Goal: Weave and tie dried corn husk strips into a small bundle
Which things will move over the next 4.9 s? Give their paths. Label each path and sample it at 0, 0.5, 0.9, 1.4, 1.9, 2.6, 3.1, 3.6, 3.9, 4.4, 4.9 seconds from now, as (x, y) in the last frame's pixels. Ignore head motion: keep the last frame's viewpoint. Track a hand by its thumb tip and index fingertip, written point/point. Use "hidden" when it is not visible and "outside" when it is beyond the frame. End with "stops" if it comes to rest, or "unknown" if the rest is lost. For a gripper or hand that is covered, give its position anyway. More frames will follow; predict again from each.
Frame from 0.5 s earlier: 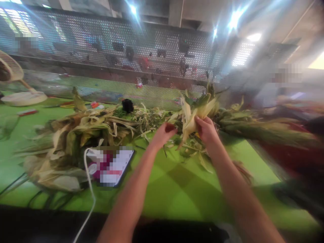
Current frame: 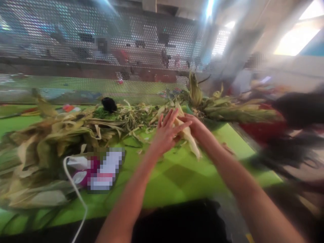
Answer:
pale corn husk bundle: (184, 128) (166, 130) (172, 137) (176, 139) (181, 140) (179, 143) (182, 145) (174, 144) (172, 148) (177, 150) (179, 147)
yellow-handled scissors: (219, 149) (216, 151) (224, 150) (213, 150) (208, 151) (204, 151) (204, 155) (213, 150) (224, 150) stops
left hand: (180, 136)/(190, 126) (169, 120)/(169, 121) (181, 130)/(181, 127) (185, 134)/(185, 133) (191, 138)/(193, 139) (191, 140)/(193, 140) (192, 144)/(191, 146) (181, 139)/(181, 137) (184, 143)/(183, 139) (188, 144)/(190, 142) (189, 143)/(192, 143)
right hand: (177, 117)/(175, 117) (222, 161)/(217, 151) (224, 159)/(221, 145) (209, 158)/(203, 147) (197, 153)/(196, 149) (195, 149)/(197, 150) (193, 152)/(199, 155) (216, 148)/(213, 141) (183, 140)/(189, 136) (189, 140)/(190, 142) (185, 140)/(194, 142)

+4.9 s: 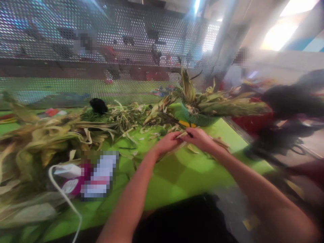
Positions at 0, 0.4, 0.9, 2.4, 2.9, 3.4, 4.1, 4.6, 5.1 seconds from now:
pale corn husk bundle: (175, 144) (176, 146) (168, 142) (166, 135) (165, 136) (166, 135) (166, 139) (173, 142) (173, 142)
left hand: (185, 140)/(188, 140) (186, 143)/(189, 141) (176, 130)/(175, 130) (165, 122)/(171, 124) (165, 124)/(168, 122) (166, 123)/(167, 123) (166, 126)/(165, 125) (171, 129)/(166, 126) (169, 129)/(165, 128)
right hand: (181, 137)/(190, 139) (185, 139)/(185, 142) (235, 180)/(233, 174) (169, 120)/(172, 118) (170, 121)/(174, 118) (172, 118)/(173, 118) (171, 121)/(171, 119) (166, 124)/(170, 123) (169, 125)/(170, 125)

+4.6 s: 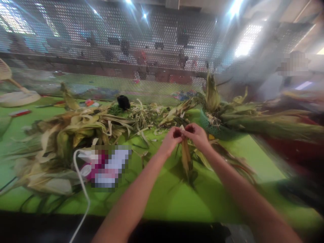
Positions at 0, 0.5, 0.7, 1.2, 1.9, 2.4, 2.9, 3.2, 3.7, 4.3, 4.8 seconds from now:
pale corn husk bundle: (186, 152) (186, 152) (183, 145) (170, 148) (158, 107) hidden hidden hidden hidden hidden hidden
broad pale corn husk leaf: hidden hidden hidden (192, 134) (208, 141) (191, 149) (149, 116) (137, 109) (161, 124) (182, 131) (177, 132)
left hand: (186, 137)/(181, 133) (184, 136)/(180, 134) (179, 133)/(176, 132) (176, 132)/(171, 126) (161, 99)/(151, 94) (190, 149)/(190, 147) (141, 129)/(142, 127) (133, 125)/(129, 123) (162, 134)/(158, 129) (185, 139)/(185, 136) (178, 140)/(179, 140)
right hand: (182, 131)/(186, 130) (184, 132)/(186, 133) (189, 129)/(191, 130) (198, 123)/(199, 125) (210, 127)/(211, 126) (191, 142)/(189, 140) (183, 140)/(184, 125) (142, 201)/(132, 187) (181, 139)/(179, 138) (189, 141)/(187, 141) (182, 149)/(184, 144)

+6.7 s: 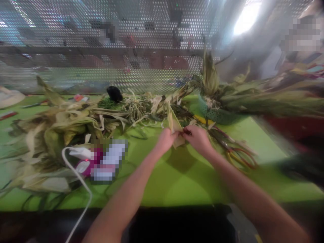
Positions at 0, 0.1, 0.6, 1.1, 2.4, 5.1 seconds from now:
broad pale corn husk leaf: (174, 124) (175, 124) (180, 121) hidden (176, 120) (50, 108)
bunch of thin corn husk strips: hidden hidden hidden (187, 130) (186, 116) (190, 127)
right hand: (184, 134)/(183, 135) (184, 134)/(184, 136) (187, 131)/(187, 132) (189, 125)/(191, 126) (182, 134)/(182, 134) (195, 121)/(197, 125)

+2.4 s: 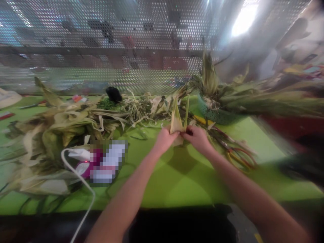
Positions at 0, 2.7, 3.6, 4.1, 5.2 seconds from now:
broad pale corn husk leaf: (176, 120) (49, 110) (176, 119) (177, 118) (181, 119)
bunch of thin corn husk strips: (186, 117) (190, 128) (185, 115) stops
left hand: (179, 132)/(178, 129) (82, 110)/(57, 102) (181, 129)/(179, 126) (180, 129)/(178, 127) (180, 130)/(179, 131)
right hand: (182, 134)/(182, 135) (195, 122)/(197, 125) (181, 132)/(184, 128) (180, 131)/(183, 131) (184, 132)/(183, 132)

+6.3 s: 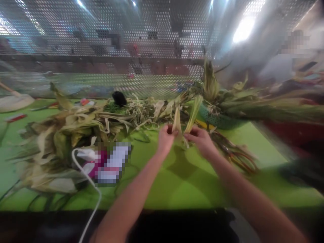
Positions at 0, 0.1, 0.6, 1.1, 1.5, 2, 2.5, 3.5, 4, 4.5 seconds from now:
broad pale corn husk leaf: (177, 122) (181, 122) (187, 122) (186, 123) (189, 130) (65, 59) (165, 117) stops
bunch of thin corn husk strips: (192, 118) (189, 119) (191, 119) (188, 120) (191, 121) (196, 126) (187, 121) (185, 138) (181, 140) (181, 140)
left hand: (179, 131)/(177, 129) (182, 132)/(178, 131) (183, 131)/(184, 132) (183, 133)/(183, 134) (191, 135)/(190, 137) (96, 74)/(93, 79) (192, 128)/(191, 125) (190, 135)/(189, 139) (188, 129)/(188, 136) (188, 128)/(186, 136)
right hand: (184, 135)/(185, 135) (183, 136)/(184, 135) (185, 135)/(186, 133) (186, 135)/(186, 136) (190, 133)/(193, 136) (192, 129)/(196, 131) (185, 136)/(187, 135) (192, 131)/(190, 130) (192, 130)/(186, 120) (190, 131)/(186, 121)

